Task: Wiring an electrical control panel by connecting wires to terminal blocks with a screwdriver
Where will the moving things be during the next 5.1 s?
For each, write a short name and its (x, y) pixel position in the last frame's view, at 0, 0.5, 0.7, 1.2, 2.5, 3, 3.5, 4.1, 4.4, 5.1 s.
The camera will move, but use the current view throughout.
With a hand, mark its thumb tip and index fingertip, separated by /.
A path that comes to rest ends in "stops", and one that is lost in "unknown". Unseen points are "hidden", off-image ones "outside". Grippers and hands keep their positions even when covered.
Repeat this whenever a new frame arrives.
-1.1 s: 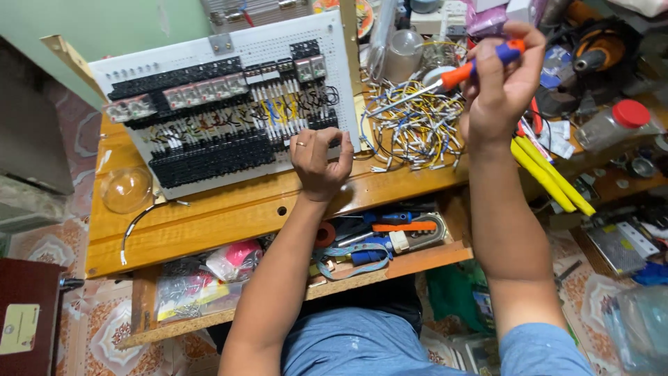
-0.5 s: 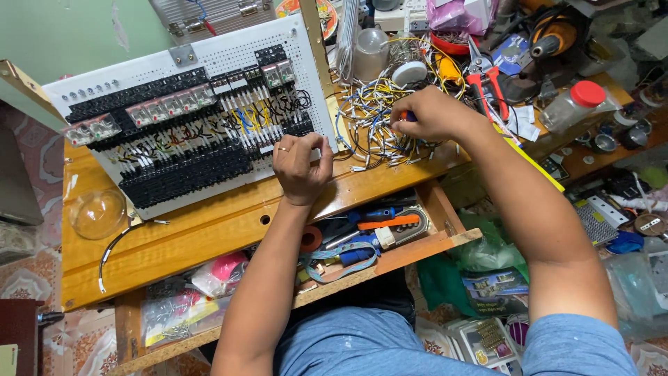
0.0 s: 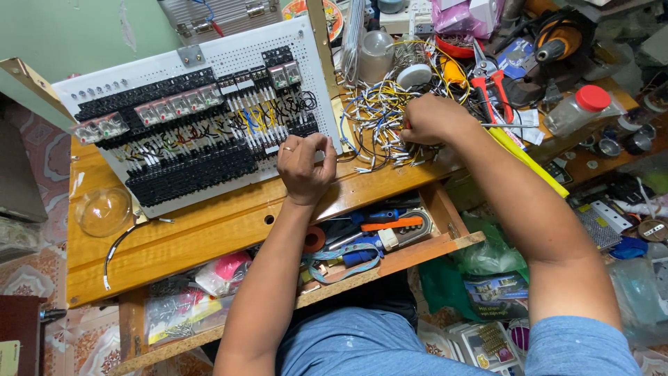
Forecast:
orange and blue screwdriver: (444, 122) (428, 127) (420, 122) (399, 105) (362, 160) (355, 178) (357, 185) (355, 182) (354, 183) (361, 178)
short black wire with white ends: hidden hidden hidden hidden (329, 142) (314, 162) (320, 163) (316, 159) (314, 157) (317, 163)
left hand: (326, 138)/(326, 143) (324, 138)/(324, 143) (322, 138)/(324, 143) (323, 138)/(324, 142) (313, 141)/(324, 134) (317, 168)/(316, 153) (322, 170)/(320, 163) (308, 156)/(311, 155) (308, 157)/(310, 154) (314, 162)/(319, 163)
right hand: (404, 133)/(416, 136) (401, 134)/(418, 138) (403, 129)/(418, 134) (382, 106)/(381, 103) (336, 119)/(334, 119) (317, 169)/(318, 169) (321, 154)/(321, 156) (321, 144)/(321, 150) (318, 152)/(319, 154) (322, 157)/(321, 152)

